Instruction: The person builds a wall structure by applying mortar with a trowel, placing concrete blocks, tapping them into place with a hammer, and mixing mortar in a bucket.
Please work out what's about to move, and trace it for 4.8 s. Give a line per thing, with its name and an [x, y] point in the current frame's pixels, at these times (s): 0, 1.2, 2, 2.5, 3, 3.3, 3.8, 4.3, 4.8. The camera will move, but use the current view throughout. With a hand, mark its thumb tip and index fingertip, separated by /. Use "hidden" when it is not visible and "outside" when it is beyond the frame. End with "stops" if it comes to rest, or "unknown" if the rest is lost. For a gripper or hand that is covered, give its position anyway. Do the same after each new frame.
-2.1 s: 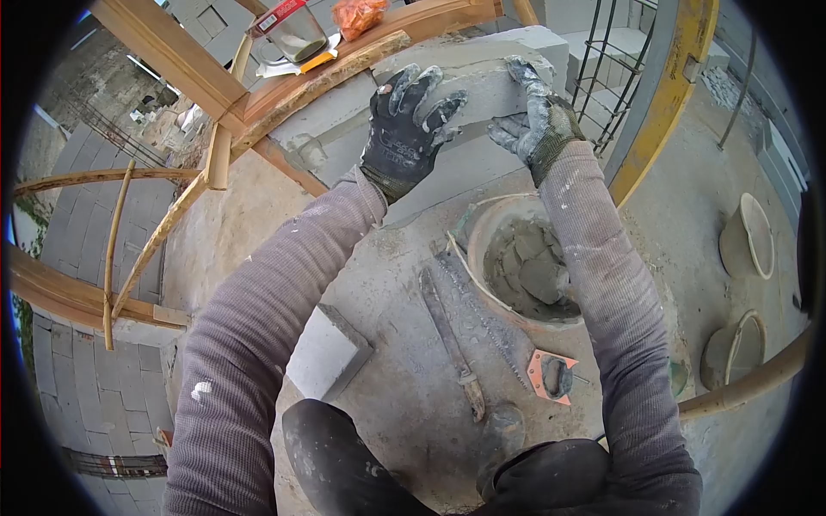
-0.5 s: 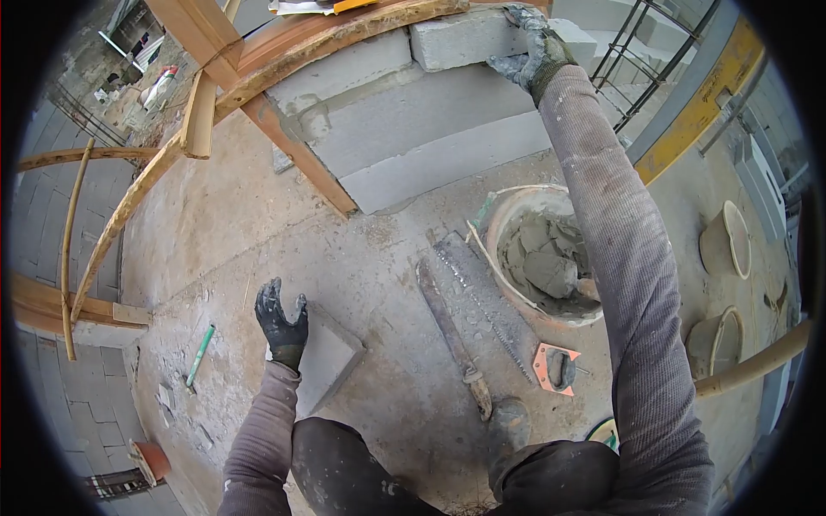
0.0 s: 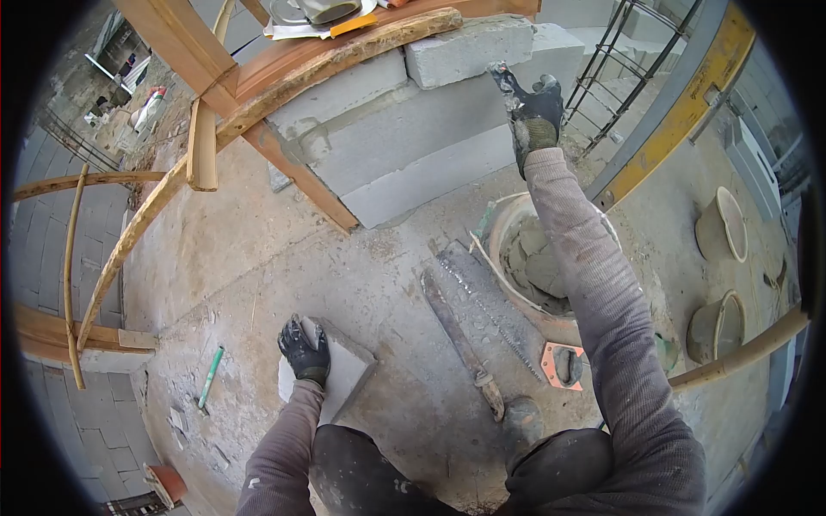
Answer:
grey concrete block smeared with mortar: [467, 50] [453, 54] [458, 64] [510, 103] [474, 205] [450, 220] [382, 292] [359, 291] [394, 283]
trowel with wooden handle: [547, 273] [547, 273] [547, 273] [547, 273] [547, 273] [547, 273] [564, 278] [577, 255] [464, 228]
left hand: [318, 328]/[296, 314] [321, 327]/[297, 313] [320, 326]/[297, 311] [321, 326]/[297, 312] [370, 325]/[386, 303] [403, 312]/[417, 286] [343, 338]/[349, 321] [312, 335]/[336, 309] [344, 325]/[365, 305]
right hand: [495, 74]/[545, 78] [451, 26]/[461, 44] [485, 36]/[486, 57] [562, 100]/[541, 102] [534, 241]/[513, 229] [486, 263]/[467, 252] [595, 278]/[599, 264] [619, 268]/[615, 249] [520, 278]/[528, 247]

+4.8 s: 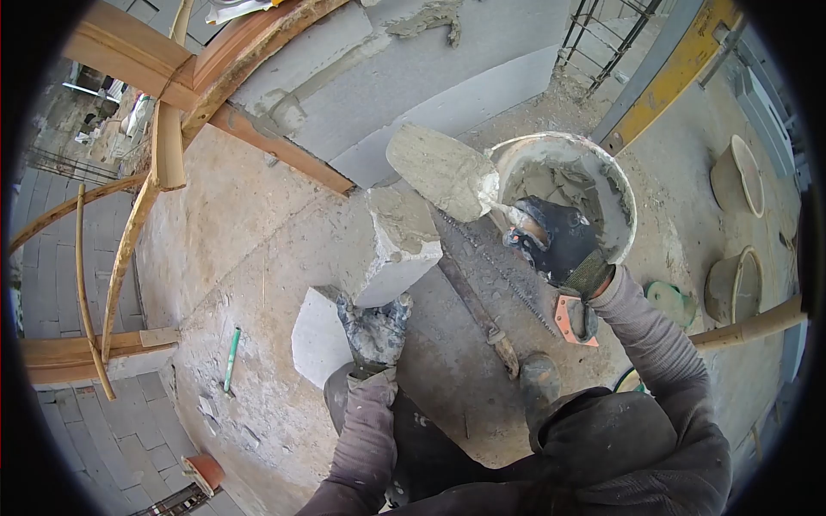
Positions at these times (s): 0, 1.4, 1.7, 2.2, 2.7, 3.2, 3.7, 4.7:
grey concrete block smeared with mortar: [391, 245] [370, 250] [368, 250] [360, 252] [354, 258] [349, 265] [346, 262] [459, 31]
trowel with wooden handle: [458, 181] [500, 99] [489, 71] [402, 86] [367, 44] [345, 80] [410, 126] hidden
left hand: [341, 295]/[362, 272] [363, 297]/[338, 282] [348, 298]/[345, 284] [362, 300]/[337, 286] [338, 302]/[333, 288] [328, 302]/[331, 289] [335, 305]/[330, 290] [442, 103]/[408, 64]
right hand: [521, 233]/[527, 198] [523, 135]/[521, 135] [500, 119]/[518, 106] [443, 146]/[464, 126] [356, 120]/[399, 89] [308, 180]/[361, 116] [413, 242]/[437, 193] [518, 64]/[493, 59]

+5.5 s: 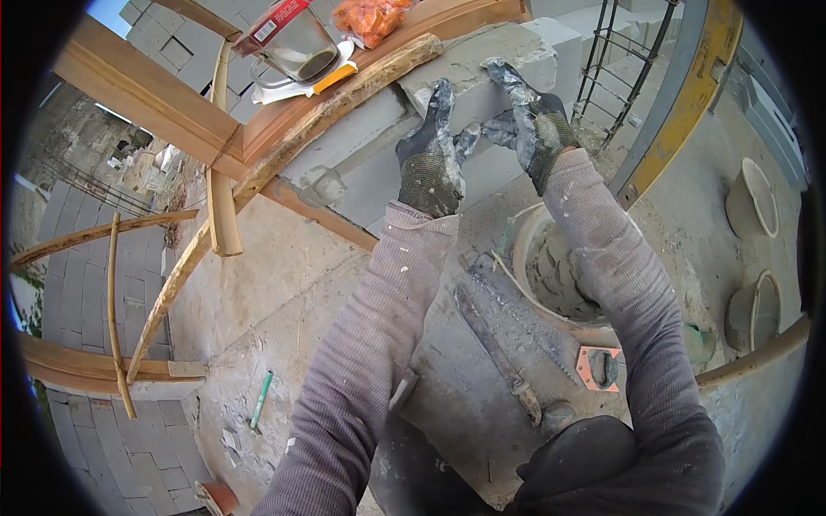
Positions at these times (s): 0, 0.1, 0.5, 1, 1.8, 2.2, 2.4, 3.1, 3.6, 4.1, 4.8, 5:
grey concrete block smeared with mortar: [475, 77] [472, 74] [454, 77] [441, 80] [445, 76] [433, 82] [428, 84] [443, 74] [455, 67] stops
mallet hammer with wooden handle: hidden hidden hidden hidden hidden hidden hidden hidden outside outside [720, 446] [756, 344]
left hand: [453, 101]/[442, 86] [454, 102]/[433, 81] [423, 114]/[430, 119] [369, 288]/[372, 277] [361, 348]/[336, 339] [362, 348]/[337, 338] [361, 348]/[337, 339] [362, 348]/[342, 341] [362, 344]/[341, 341] [364, 346]/[343, 346] [355, 351]/[333, 347] [358, 351]/[334, 348]
right hand: [498, 72]/[499, 83] [496, 70]/[494, 78] [474, 57]/[483, 72] [454, 78]/[462, 54] [515, 73]/[509, 46] [520, 73]/[513, 47] [521, 74]/[513, 49] [561, 383]/[552, 365] [632, 473]/[638, 470] outside [720, 444]/[729, 436] [760, 323]/[747, 315]

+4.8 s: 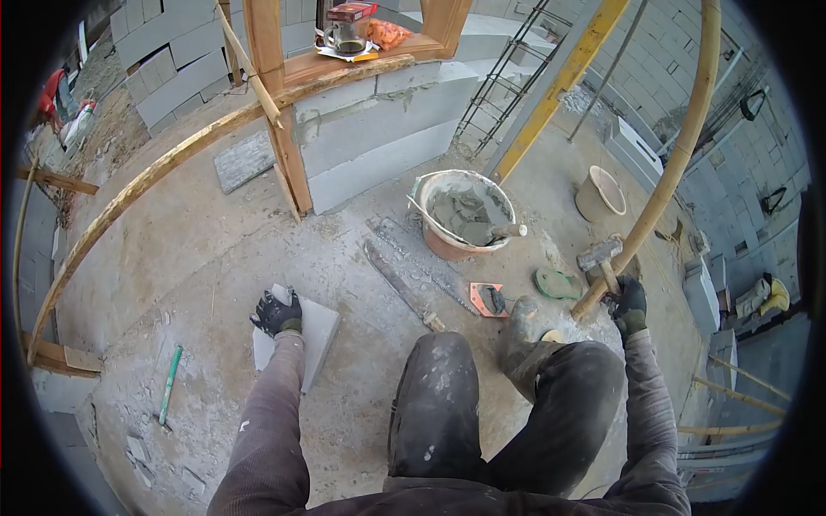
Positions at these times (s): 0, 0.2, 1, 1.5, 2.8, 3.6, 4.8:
mallet hammer with wooden handle: [605, 266] [564, 144] [490, 77] [478, 83] [470, 78] [469, 84] [479, 86]
left hand: [290, 288]/[266, 289] [291, 289]/[266, 290] [298, 288]/[292, 306] [357, 124]/[331, 138] [372, 111]/[334, 131] unknown
right hand: [610, 289]/[613, 282] [575, 161]/[569, 165] [493, 74]/[485, 78] [480, 82]/[475, 84] [471, 69]/[467, 75] [472, 79]/[466, 83] [487, 74]/[477, 74]

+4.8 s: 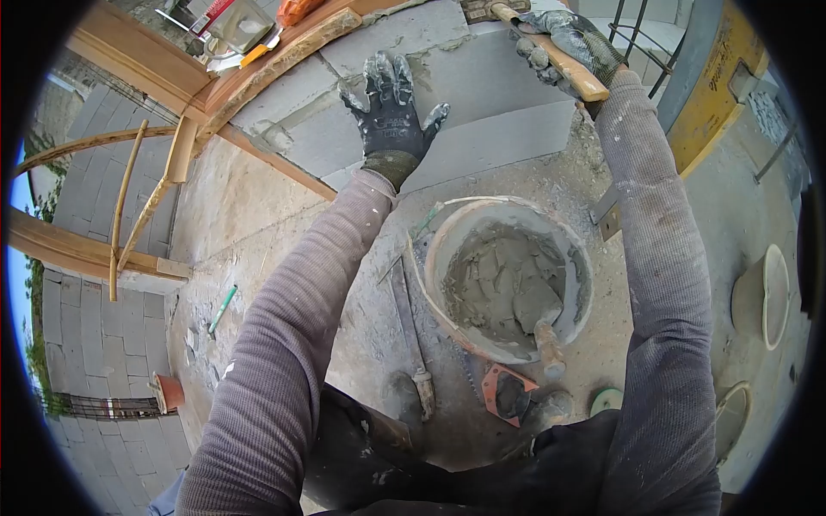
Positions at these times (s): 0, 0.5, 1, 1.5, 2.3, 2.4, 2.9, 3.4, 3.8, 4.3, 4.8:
trowel with wooden handle: [541, 316] [541, 316] [541, 316] [541, 316] [541, 316] [541, 316] [552, 273] [445, 140] [414, 111] [510, 75] [440, 91]
mallet hammer with wooden handle: [529, 36] [537, 22] [528, 20] [593, 64] [576, 364] stops
left hand: [445, 105]/[399, 58] [407, 117]/[354, 77] [404, 114]/[351, 76] [402, 140]/[365, 97] [431, 177]/[443, 193] [470, 204]/[467, 200] [472, 193]/[460, 199] [474, 194]/[460, 194] [466, 204]/[462, 205] [462, 204]/[457, 209] [467, 202]/[464, 200]
right hand: [531, 5]/[511, 8] [524, 3]/[518, 14] [506, 4]/[506, 16] [640, 70]/[618, 68] [659, 231]/[669, 214] [585, 314]/[601, 289] [624, 274]/[606, 238] [486, 192]/[489, 159] [435, 167]/[450, 144] [524, 124]/[539, 113] [467, 151]/[479, 130]

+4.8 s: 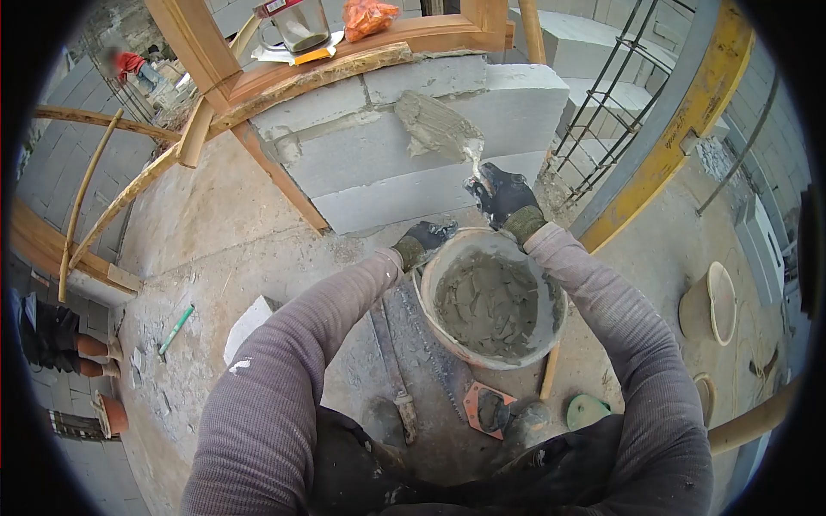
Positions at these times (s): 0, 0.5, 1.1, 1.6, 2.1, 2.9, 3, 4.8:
trowel with wooden handle: [447, 132] [490, 118] [438, 111] [420, 115] [394, 111] [482, 114] [476, 115] [396, 148]
left hand: [455, 232]/[447, 232] [455, 233]/[443, 235] [452, 235]/[447, 234] [445, 238]/[442, 234] stops
right hand: [475, 185]/[483, 168] [511, 168]/[510, 168] [449, 151]/[440, 161] [430, 162]/[424, 169] [426, 164]/[433, 151] [500, 163]/[495, 165] [488, 165]/[482, 168] [415, 203]/[417, 210]

